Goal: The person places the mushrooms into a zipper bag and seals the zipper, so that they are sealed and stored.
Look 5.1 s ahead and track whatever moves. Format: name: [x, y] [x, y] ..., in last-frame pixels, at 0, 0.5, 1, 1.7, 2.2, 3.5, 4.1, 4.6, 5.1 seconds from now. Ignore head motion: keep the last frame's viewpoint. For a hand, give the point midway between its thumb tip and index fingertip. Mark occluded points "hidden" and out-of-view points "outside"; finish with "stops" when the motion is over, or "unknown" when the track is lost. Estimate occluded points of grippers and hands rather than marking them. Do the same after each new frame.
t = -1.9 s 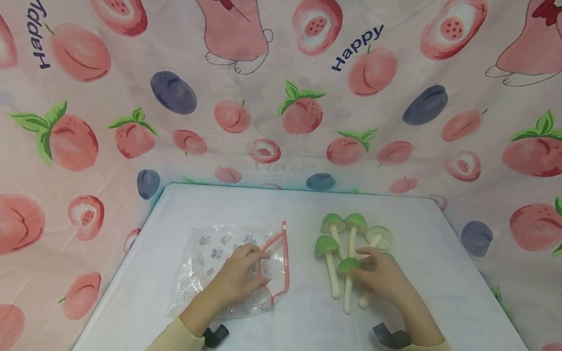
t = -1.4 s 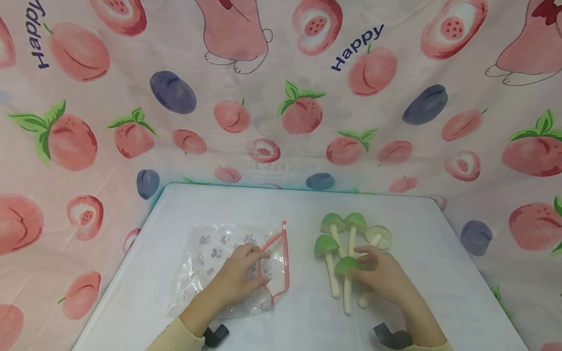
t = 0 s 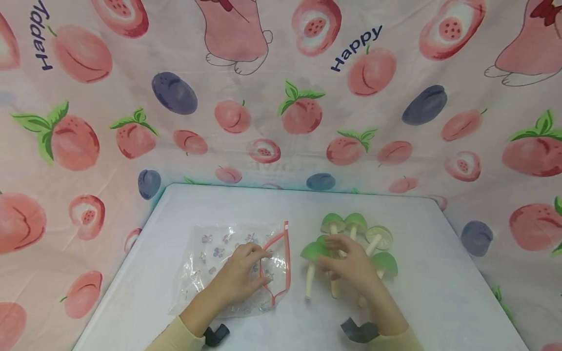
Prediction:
green-capped toy mushroom: [313, 264] [300, 261] [291, 259] [279, 262] [277, 262] [272, 256] [267, 252] [262, 248] [258, 244]
right hand: [322, 246] [309, 245] [301, 243] [289, 249] [286, 250] [291, 255] [288, 254] [282, 256] [281, 253]

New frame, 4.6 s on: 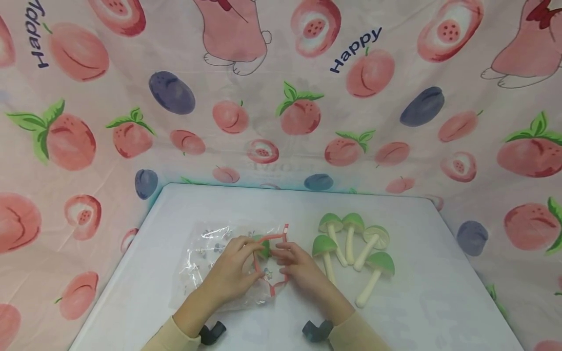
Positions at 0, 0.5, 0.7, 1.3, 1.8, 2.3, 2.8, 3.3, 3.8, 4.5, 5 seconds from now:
green-capped toy mushroom: [261, 249] [257, 245] [254, 242] stops
right hand: [280, 256] [280, 253] [276, 252] [287, 254] [294, 254] [303, 255] [312, 251] [324, 246] [332, 241] stops

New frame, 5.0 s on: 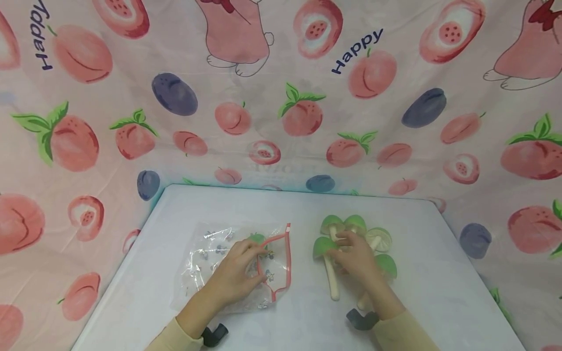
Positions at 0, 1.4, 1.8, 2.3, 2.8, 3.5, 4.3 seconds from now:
green-capped toy mushroom: [328, 261] [328, 262] [325, 263] [322, 263] [315, 260] [304, 255] [296, 251]
right hand: [332, 241] [328, 242] [326, 242] [322, 241] [316, 240] [310, 238] [307, 238]

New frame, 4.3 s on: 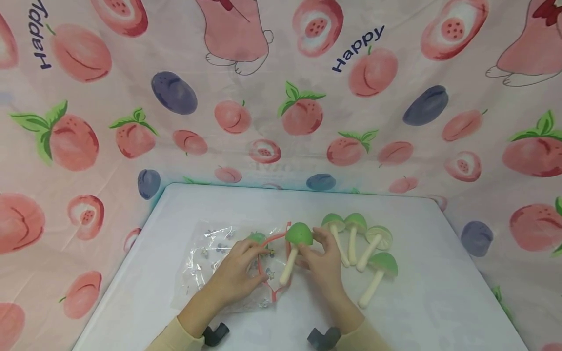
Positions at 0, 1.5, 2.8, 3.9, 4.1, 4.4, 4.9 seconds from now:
green-capped toy mushroom: [294, 250] [277, 264] [275, 264] [269, 265] stops
right hand: [307, 237] [286, 252] [294, 252] [291, 257] [289, 257] [287, 256] [284, 257]

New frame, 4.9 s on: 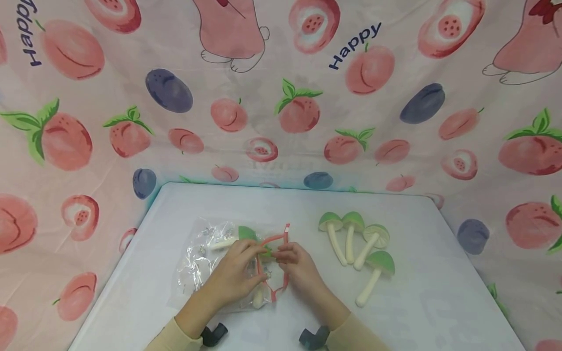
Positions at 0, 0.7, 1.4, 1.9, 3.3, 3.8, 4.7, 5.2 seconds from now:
right hand: [281, 256] [279, 256] [285, 257] [291, 253] [326, 247] [344, 247] [371, 249] [384, 248]

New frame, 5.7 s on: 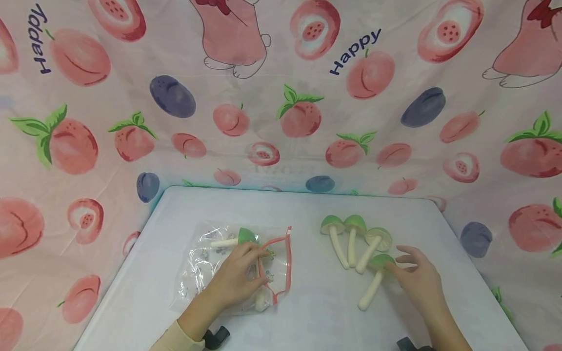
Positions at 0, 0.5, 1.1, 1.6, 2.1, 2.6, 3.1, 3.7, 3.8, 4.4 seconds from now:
green-capped toy mushroom: [378, 277] [378, 276] [377, 276] [377, 278] [373, 278] [358, 275] [339, 273] [325, 267] [323, 265] [308, 260]
right hand: [392, 252] [393, 253] [390, 254] [388, 257] [384, 255] [368, 252] [350, 249] [337, 243] [335, 242] [321, 239]

